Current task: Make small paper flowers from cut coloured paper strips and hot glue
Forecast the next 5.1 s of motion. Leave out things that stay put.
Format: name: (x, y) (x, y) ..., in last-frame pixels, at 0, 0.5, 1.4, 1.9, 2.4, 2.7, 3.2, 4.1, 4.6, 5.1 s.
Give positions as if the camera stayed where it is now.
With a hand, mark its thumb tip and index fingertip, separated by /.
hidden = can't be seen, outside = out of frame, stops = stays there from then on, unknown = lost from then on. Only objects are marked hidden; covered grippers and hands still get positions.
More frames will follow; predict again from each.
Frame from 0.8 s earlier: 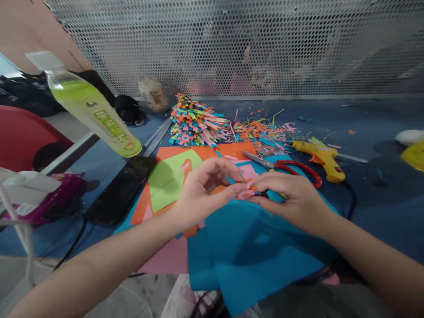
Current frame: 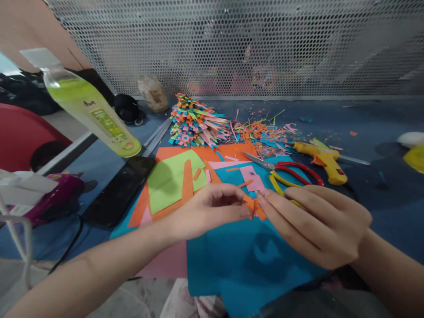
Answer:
small pink and orange paper flower: (254, 206) (253, 209) (253, 209) (251, 199) (250, 197) (248, 199) (253, 193) (253, 202) (252, 205) (238, 177)
left hand: (254, 211)/(252, 211) (257, 215)/(247, 213) (259, 209)/(247, 213) (239, 178)/(240, 198) (247, 191)/(248, 188) (248, 190)/(245, 196) (240, 179)/(241, 173) (256, 202)/(251, 207) (250, 192)/(242, 205) (231, 175)/(230, 181)
right hand: (275, 216)/(264, 213) (275, 220)/(262, 214) (268, 223)/(261, 216) (260, 206)/(256, 201) (253, 201)/(253, 202) (252, 203)/(255, 205) (262, 197)/(255, 194) (274, 214)/(263, 208) (275, 215)/(258, 205) unknown

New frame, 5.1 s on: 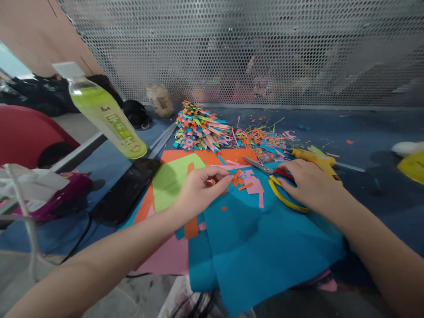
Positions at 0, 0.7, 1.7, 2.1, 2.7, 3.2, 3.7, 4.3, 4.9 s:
small pink and orange paper flower: (238, 179) (225, 165) (216, 162) stops
scissors with red and yellow handles: (278, 171) (277, 168) (268, 171) (267, 171) (267, 171) (266, 173) stops
left hand: (233, 177)/(231, 183) (219, 165)/(221, 171) (215, 155)/(214, 170) (216, 155)/(215, 170) (212, 154)/(211, 171) (212, 156)/(210, 173) (213, 156)/(208, 175) stops

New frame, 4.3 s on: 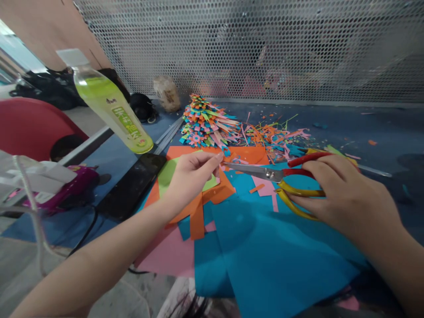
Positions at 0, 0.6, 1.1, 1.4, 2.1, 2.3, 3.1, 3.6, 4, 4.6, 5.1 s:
small pink and orange paper flower: (225, 163) (225, 164) (225, 165) (226, 163) (226, 166) (226, 165) (224, 162) (240, 178) (252, 199) (260, 194) (259, 198)
scissors with red and yellow handles: (280, 177) (280, 177) (279, 177) (281, 176) (279, 178) (280, 178) (282, 176) (294, 171) (298, 173) stops
left hand: (222, 154)/(219, 175) (224, 155)/(220, 176) (226, 156)/(221, 176) (225, 156)/(221, 173) (225, 155)/(222, 175) (226, 156)/(223, 177) (223, 155)/(219, 170) (237, 171)/(226, 182) (258, 188)/(247, 199) (249, 184)/(252, 189) (257, 201)/(256, 198)
right hand: (284, 188)/(303, 170) (284, 188)/(304, 172) (284, 187)/(304, 173) (282, 187)/(301, 173) (281, 187)/(301, 176) (281, 187)/(301, 174) (280, 186)/(298, 173) (291, 177)/(301, 165) (262, 206)/(251, 193) (267, 198)/(269, 205) (267, 204)/(266, 210)

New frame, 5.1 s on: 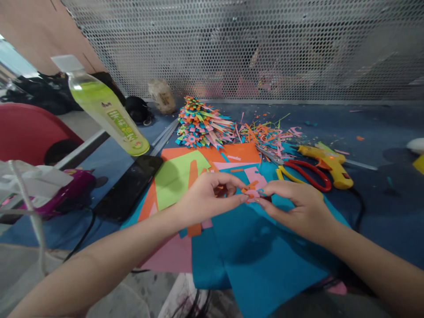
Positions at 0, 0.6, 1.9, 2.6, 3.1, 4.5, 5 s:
small pink and orange paper flower: (251, 193) (250, 197) (250, 198) (251, 191) (254, 193) (265, 170) (264, 167)
left hand: (249, 196)/(249, 194) (249, 197)/(249, 197) (250, 195)/(247, 195) (250, 188)/(246, 193) (251, 189)/(247, 196) (222, 193)/(232, 187) (226, 180)/(236, 174)
right hand: (259, 199)/(258, 205) (261, 203)/(257, 205) (256, 200)/(255, 209) (258, 195)/(257, 202) (259, 196)/(262, 206) (271, 174)/(271, 179) (271, 173)/(268, 178)

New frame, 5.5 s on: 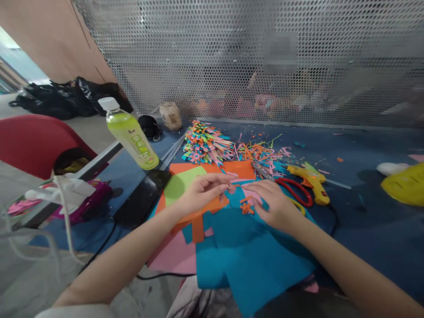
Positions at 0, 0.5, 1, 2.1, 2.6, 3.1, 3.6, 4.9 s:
thin pink paper strip: (238, 182) (239, 183) (239, 191) (238, 195) (235, 193) (217, 187) (213, 189) (233, 183)
left hand: (228, 187)/(235, 180) (233, 197)/(245, 183) (234, 201)/(245, 191) (235, 206)/(243, 197) (234, 202)/(240, 189) (214, 172)/(219, 173) (207, 172)/(212, 178) (223, 182)/(222, 181)
right hand: (252, 202)/(242, 191) (243, 199)/(242, 201) (249, 203)/(243, 208) (238, 208)/(228, 209) (238, 198)/(235, 196) (224, 203)/(220, 202) (219, 199)/(220, 206) (229, 207)/(226, 212)

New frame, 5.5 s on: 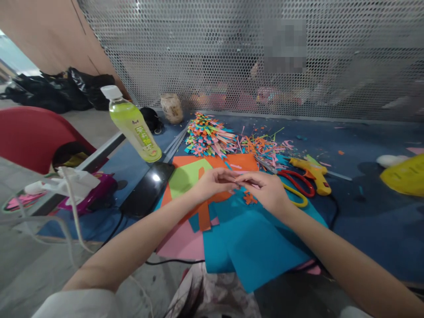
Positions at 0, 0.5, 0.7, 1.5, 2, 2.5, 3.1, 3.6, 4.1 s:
left hand: (240, 189)/(240, 177) (243, 189)/(244, 176) (240, 185)/(242, 172) (242, 191)/(242, 173) (234, 184)/(245, 175) (238, 185)/(245, 174) (229, 176)/(238, 159) (239, 195)/(250, 177) (250, 205)/(267, 188)
right hand: (240, 183)/(235, 182) (241, 182)/(237, 170) (240, 185)/(234, 171) (243, 180)/(240, 171) (250, 183)/(242, 172) (243, 184)/(239, 173) (256, 171)/(255, 165) (262, 171)/(261, 169) (353, 275)/(293, 254)

